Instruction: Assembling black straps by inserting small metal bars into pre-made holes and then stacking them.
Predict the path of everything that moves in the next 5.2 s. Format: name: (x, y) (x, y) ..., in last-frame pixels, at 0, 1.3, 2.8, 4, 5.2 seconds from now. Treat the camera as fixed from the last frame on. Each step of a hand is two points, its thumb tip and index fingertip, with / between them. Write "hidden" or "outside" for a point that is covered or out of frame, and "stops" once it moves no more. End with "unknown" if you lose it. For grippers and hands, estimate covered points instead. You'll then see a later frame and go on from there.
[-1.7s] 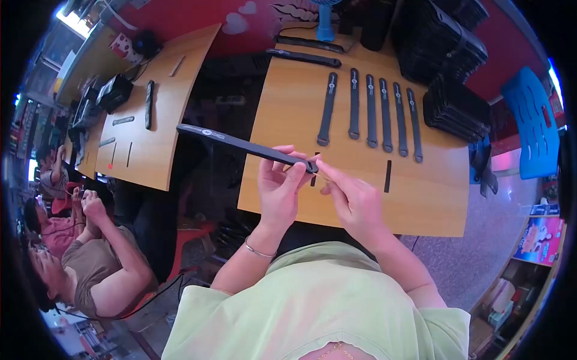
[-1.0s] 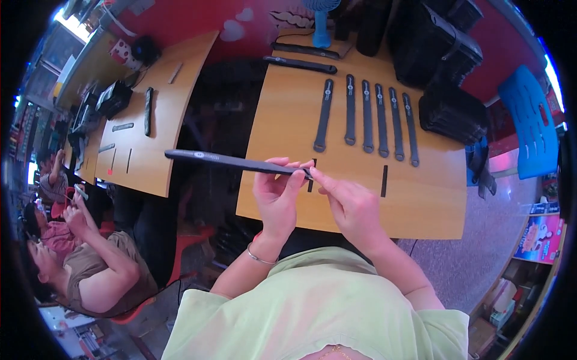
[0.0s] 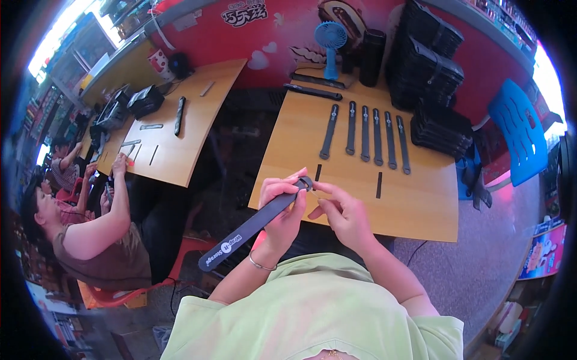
bunch of black straps: (255, 224) (272, 201) (281, 140) (327, 176) (279, 182)
black strap with white logo: hidden hidden hidden (341, 144) (303, 143)
left hand: (307, 189)/(298, 185) (317, 173)/(311, 167) (320, 173)/(319, 170) (318, 209)/(304, 219) (279, 193)/(286, 197)
right hand: (325, 201)/(317, 182) (323, 177)/(323, 170) (328, 170)/(324, 166) (346, 136)/(342, 128) (318, 115)/(316, 114)

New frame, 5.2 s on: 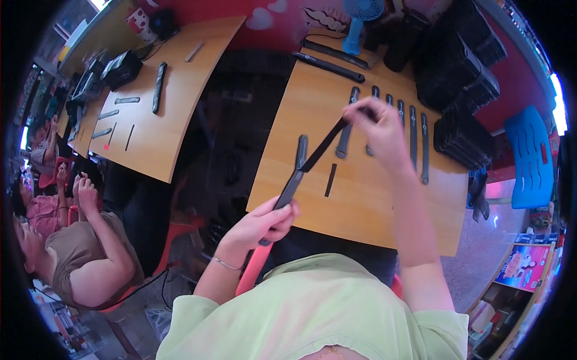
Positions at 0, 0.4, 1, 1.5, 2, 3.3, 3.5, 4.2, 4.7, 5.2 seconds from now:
bunch of black straps: (289, 190) (228, 186) (264, 155) (275, 144) (276, 146) (256, 156) (253, 161) (267, 182) (273, 192) (266, 179)
black strap with white logo: (325, 144) (345, 73) (326, 110) stops
small thin stick: hidden hidden hidden (322, 191) (335, 179) (395, 215) (393, 214) (324, 176) (321, 167) hidden
left hand: (290, 204)/(298, 210) (234, 200)/(252, 200) (270, 171)/(283, 151) (279, 154)/(291, 137) (316, 168)/(315, 148) (321, 171)/(313, 149) (318, 171)/(311, 148) (313, 168)/(305, 147) (320, 172)/(311, 151) (321, 168)/(321, 151)
right hand: (350, 110)/(348, 109) (368, 72)/(366, 66) (319, 145)/(325, 131) (321, 199)/(320, 180) (343, 184)/(337, 172) (347, 191)/(336, 169) (343, 189)/(334, 169) (330, 179)/(331, 176) (327, 174)/(328, 169) (349, 171)/(338, 159)

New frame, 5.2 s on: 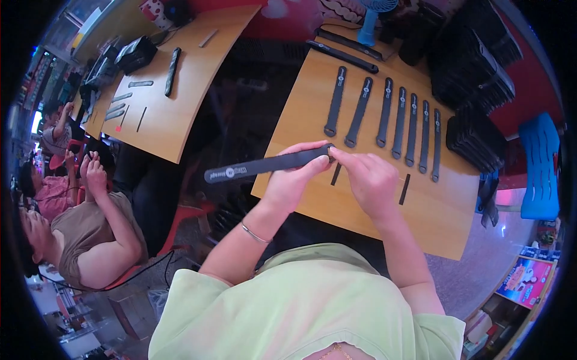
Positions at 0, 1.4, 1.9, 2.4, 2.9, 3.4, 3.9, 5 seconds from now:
bunch of black straps: (270, 164) (298, 111) (330, 130) (332, 122) (317, 114) (338, 163) (287, 145) (261, 137)
black strap with white logo: hidden hidden hidden hidden hidden (355, 157) (293, 183) (316, 92)
small thin stick: hidden hidden hidden (415, 196) (358, 175) hidden hidden hidden
left hand: (326, 155)/(326, 139) (334, 169)/(327, 171) (338, 178)/(323, 178) (340, 177)/(333, 179) (337, 170)/(344, 180) (316, 210)/(308, 218) (295, 164)/(304, 153) (257, 141)/(279, 135)
right hand: (354, 161)/(342, 147) (343, 170)/(341, 164) (346, 178)/(340, 172) (355, 179)/(353, 174) (339, 179)/(343, 167) (371, 128)/(372, 128) (303, 180)/(294, 166) (317, 123)/(321, 104)

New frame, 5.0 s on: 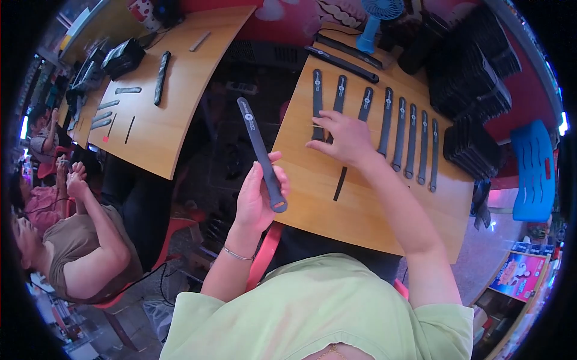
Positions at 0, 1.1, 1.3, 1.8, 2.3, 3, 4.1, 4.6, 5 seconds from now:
bunch of black straps: (261, 155) (276, 157) (274, 160) (273, 166) (273, 168) (274, 169) (285, 182) (284, 188) (284, 192)
left hand: (257, 159)/(280, 151) (322, 167)/(317, 156) (322, 168)/(318, 159) (323, 172)/(319, 165) (322, 175)/(319, 169) (326, 176)/(320, 170) (333, 177)/(328, 161) (336, 181)/(328, 166) (338, 183)/(329, 168)
right hand: (317, 137)/(320, 117) (354, 197)/(348, 170) (353, 195)/(349, 168) (351, 197)/(346, 172) (352, 198)/(346, 175) (355, 198)/(347, 177) (350, 188)/(352, 185) (343, 187)/(349, 181) (348, 190)/(356, 174)

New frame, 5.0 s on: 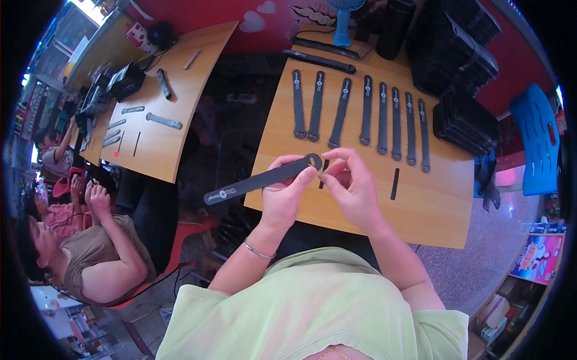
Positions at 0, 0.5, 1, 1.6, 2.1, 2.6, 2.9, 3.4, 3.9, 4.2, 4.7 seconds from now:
bunch of black straps: (263, 180) (258, 184) (259, 152) (258, 180) (258, 201) (265, 172) (266, 172) (265, 173) (257, 182) (259, 168) (266, 139)
left hand: (314, 168)/(305, 155) (312, 171)/(309, 161) (317, 176)/(309, 168) (309, 169)/(320, 178) (309, 182)/(315, 197) (295, 164)/(300, 191) (296, 164)/(300, 192) (300, 166)/(304, 191) (309, 174)/(320, 188) (311, 170)/(319, 185) (324, 175)/(322, 173)
right hand: (325, 174)/(329, 157) (333, 175)/(319, 163) (327, 175)/(321, 164) (325, 179)/(323, 162) (348, 156)/(341, 140) (338, 188)/(331, 178) (336, 188)/(329, 179) (338, 187)/(331, 176) (332, 189)/(324, 170) (332, 183)/(326, 168) (333, 180)/(329, 169)

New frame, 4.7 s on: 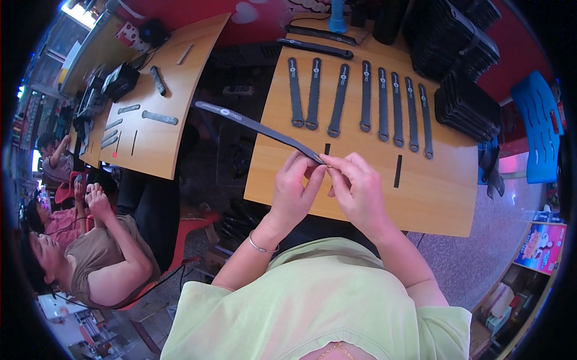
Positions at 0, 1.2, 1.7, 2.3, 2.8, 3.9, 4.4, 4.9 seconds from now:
bunch of black straps: (262, 130) (271, 125) (273, 118) (284, 121) (305, 185) (323, 153) (361, 141) (409, 155)
black strap with white logo: hidden hidden hidden hidden (327, 185) (350, 183) (361, 149) (405, 181)
small thin stick: hidden (323, 165) (318, 163) (324, 165) (347, 175) hidden hidden hidden
left hand: (324, 164)/(322, 162) (323, 166)/(319, 167) (315, 168)/(313, 171) (326, 170)/(321, 174) (312, 211)/(309, 222) (343, 199)/(347, 187) (362, 172)/(375, 177) (399, 189)/(398, 195)
right hand: (334, 169)/(329, 157) (334, 170)/(328, 165) (337, 164)/(331, 159) (343, 170)/(337, 162) (366, 175)/(360, 163) (340, 196)/(341, 182) (446, 148)/(445, 141) (398, 200)/(408, 160)

